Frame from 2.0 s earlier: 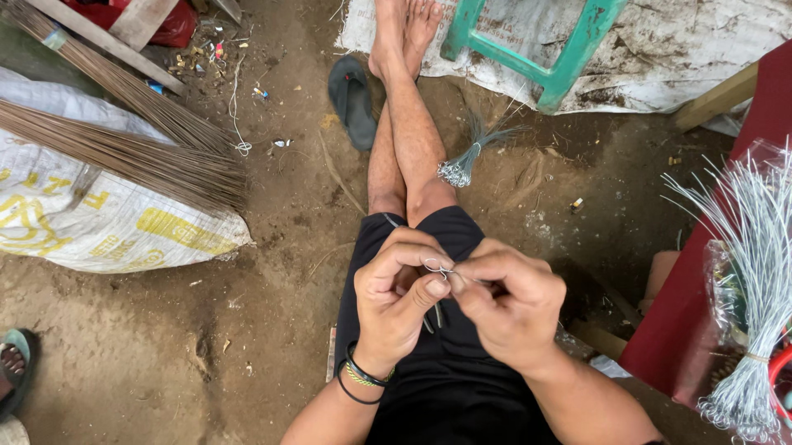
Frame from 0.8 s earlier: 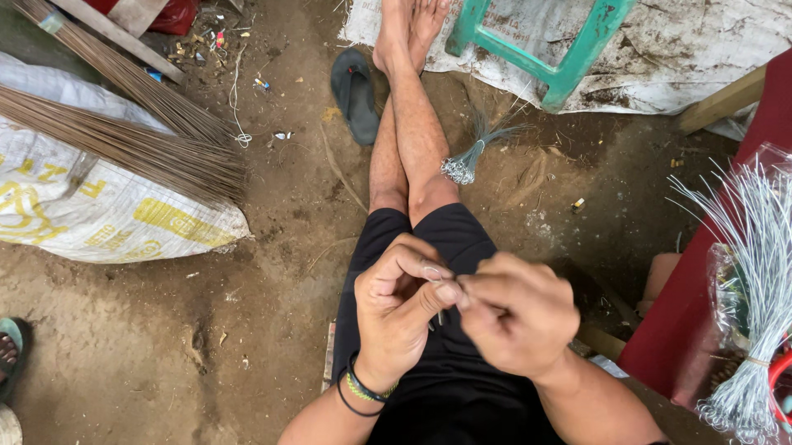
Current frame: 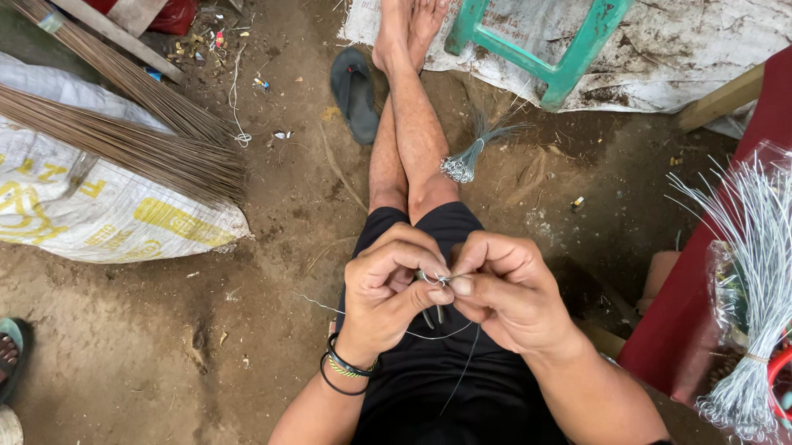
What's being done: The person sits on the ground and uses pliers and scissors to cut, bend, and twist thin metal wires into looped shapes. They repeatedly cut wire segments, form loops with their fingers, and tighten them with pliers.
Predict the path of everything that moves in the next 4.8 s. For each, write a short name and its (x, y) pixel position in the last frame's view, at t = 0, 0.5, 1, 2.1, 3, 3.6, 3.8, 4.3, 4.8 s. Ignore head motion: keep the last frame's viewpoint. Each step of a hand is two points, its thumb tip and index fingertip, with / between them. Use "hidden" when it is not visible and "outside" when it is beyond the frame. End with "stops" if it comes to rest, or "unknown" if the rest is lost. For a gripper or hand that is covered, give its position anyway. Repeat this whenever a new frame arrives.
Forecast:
thin silver looped wire: (445, 282) (446, 270) (434, 247) (434, 200) (492, 256) (489, 254) (474, 250) (478, 249) (493, 259)
grey metal pliers: (434, 315) (434, 315) (434, 315) (408, 310) (449, 270) (454, 274) (456, 273) (455, 272) (463, 283)
left hand: (447, 289)/(440, 272) (446, 272)/(438, 266) (420, 257)/(420, 257) (392, 231)/(398, 240) (428, 284)/(421, 296) (441, 286)/(433, 294) (444, 283)/(433, 287) (421, 275)/(446, 302) (444, 303)/(446, 320)
right hand: (462, 281)/(465, 283) (447, 281)/(455, 280) (438, 250)/(443, 228) (416, 330)/(416, 315) (446, 259)/(436, 223) (429, 264)/(439, 241) (432, 265)/(439, 248) (428, 268)/(438, 245) (436, 254)/(442, 242)

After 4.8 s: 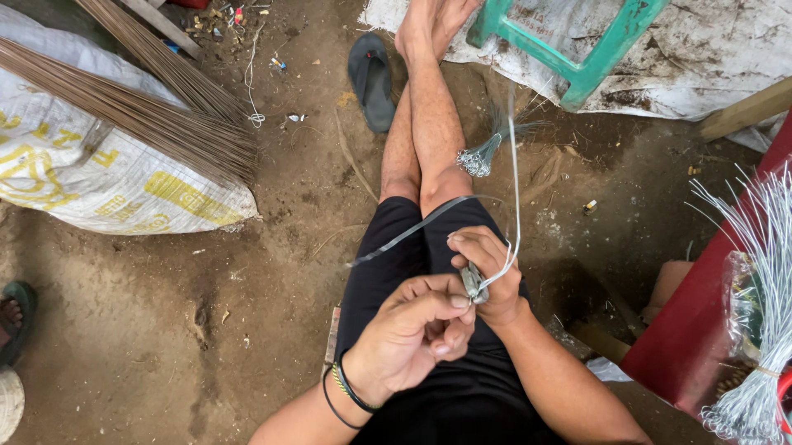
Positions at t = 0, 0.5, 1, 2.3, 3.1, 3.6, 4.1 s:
thin silver looped wire: (509, 260) (505, 256) (496, 241) (485, 231) stops
left hand: (458, 301)/(458, 317) (457, 294)/(460, 310) (453, 294)/(455, 305) (434, 288)/(449, 298) (444, 288)/(447, 305) (451, 293)/(451, 305) (446, 292)/(442, 296)
right hand: (449, 251)/(457, 239) (443, 284)/(454, 252) (444, 280)/(449, 260) (441, 289)/(438, 277) (428, 303)/(439, 274) (439, 297)/(441, 288) (444, 294)/(442, 288)

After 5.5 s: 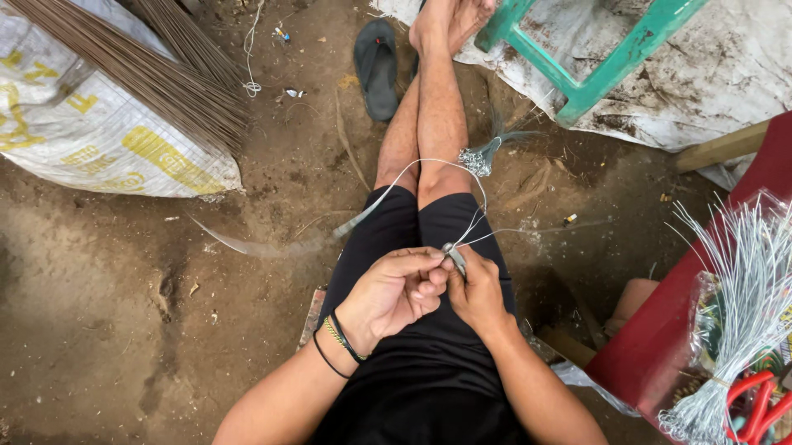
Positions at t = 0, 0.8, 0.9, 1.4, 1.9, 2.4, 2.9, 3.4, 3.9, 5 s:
thin silver looped wire: (476, 221) (463, 212) (461, 210) (466, 207) (470, 205) (483, 200) (489, 216) (488, 228) (471, 210) (371, 184)
grey metal pliers: (457, 261) (446, 254) (447, 254) (445, 251) (443, 252) (447, 260) (479, 259) (476, 269) (452, 254) (420, 286)
left hand: (435, 255)/(441, 263) (433, 239)/(433, 247) (435, 238)/(435, 244) (437, 238)/(430, 240) (437, 246)/(427, 247) (433, 240)/(431, 246) (452, 254)/(445, 252) (461, 275)/(452, 260) (440, 252)/(432, 252) (315, 175)/(317, 177)
right hand: (445, 257)/(445, 247) (433, 258)/(432, 243) (432, 256)/(430, 241) (434, 259)/(430, 248) (432, 265)/(428, 253) (432, 276)/(431, 248) (451, 271)/(444, 247) (452, 280)/(446, 257) (433, 271)/(431, 253) (549, 261)/(546, 248)

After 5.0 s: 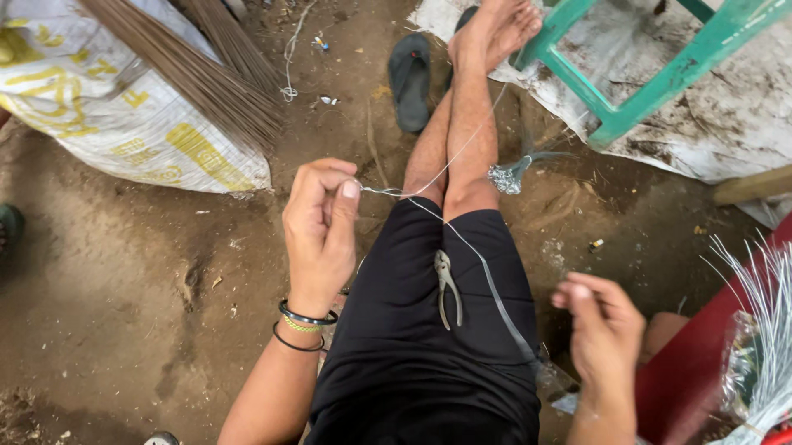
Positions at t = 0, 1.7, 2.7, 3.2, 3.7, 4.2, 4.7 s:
thin silver looped wire: (406, 197) hidden (476, 264) (475, 259) (479, 260) (481, 267) (486, 267)
left hand: (353, 183)/(354, 185) (473, 17)/outside (471, 271)/(471, 267) (472, 266)/(469, 269) (478, 267)/(475, 263) (481, 269)/(477, 265) (479, 265)/(486, 268)
right hand: (575, 288)/(572, 274) (517, 256)/(506, 248) (496, 257)/(496, 253) (503, 255)/(496, 241) (488, 254)/(487, 252) (488, 252)/(489, 258) (526, 239)/(523, 242)

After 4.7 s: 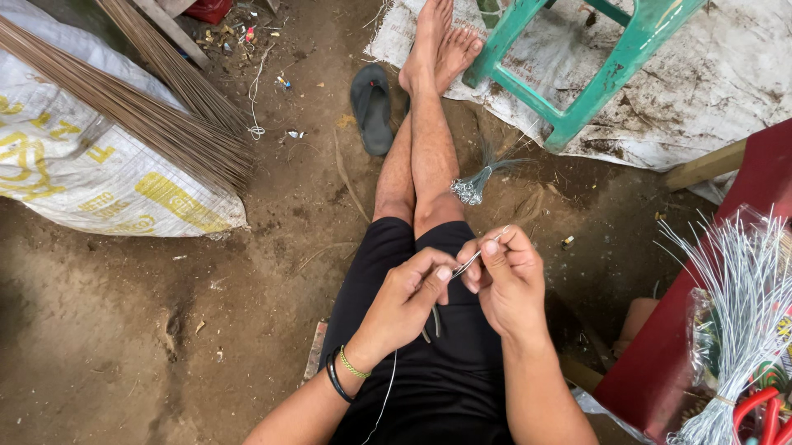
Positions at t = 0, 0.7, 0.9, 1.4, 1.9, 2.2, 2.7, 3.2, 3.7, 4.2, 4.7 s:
thin silver looped wire: (455, 273) (478, 270) (477, 262) (473, 257) (471, 259) (478, 262) (475, 264) (466, 271) (445, 259) (448, 252) (418, 199)
left hand: (449, 272)/(456, 274) (472, 275)/(469, 273) (472, 268)/(468, 268) (466, 262)/(463, 268) (466, 261)/(464, 269) (469, 267)/(475, 263) (465, 270)/(468, 271) (456, 279)/(456, 276) (435, 263)/(435, 259) (437, 251)/(443, 236) (435, 244)/(435, 232)
right hand: (489, 241)/(486, 245) (506, 244)/(506, 248) (510, 240)/(509, 244) (474, 260)/(474, 254) (498, 244)/(491, 243) (506, 238)/(502, 239) (521, 231)/(519, 231) (546, 228)/(542, 232) (509, 241)/(548, 214) (461, 267)/(461, 267) (444, 261)/(441, 266)

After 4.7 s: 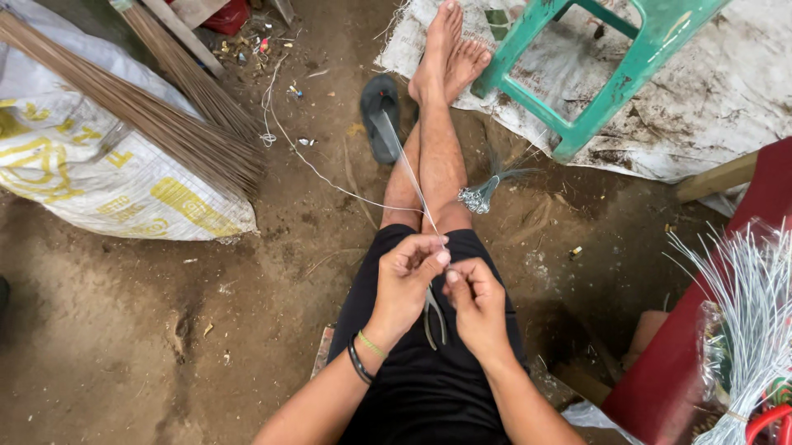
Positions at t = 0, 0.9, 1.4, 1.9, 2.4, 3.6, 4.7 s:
thin silver looped wire: (426, 210) (397, 225) (390, 219) (411, 185) (535, 256) (570, 284) (526, 303)
red-handled scissors: (772, 428) (772, 428) (772, 428) (772, 428) (772, 428) outside (529, 347)
left hand: (442, 256)/(442, 243) (383, 195)/(385, 189) (380, 180)/(380, 175) (404, 199)/(402, 197) (521, 269)/(518, 265) (561, 295)/(561, 289) (517, 309)/(524, 303)
right hand: (451, 272)/(448, 277) (440, 312)/(436, 313) (429, 321)/(426, 319) (412, 321)/(415, 299) (534, 338)/(538, 324) outside (517, 365)/(524, 314)

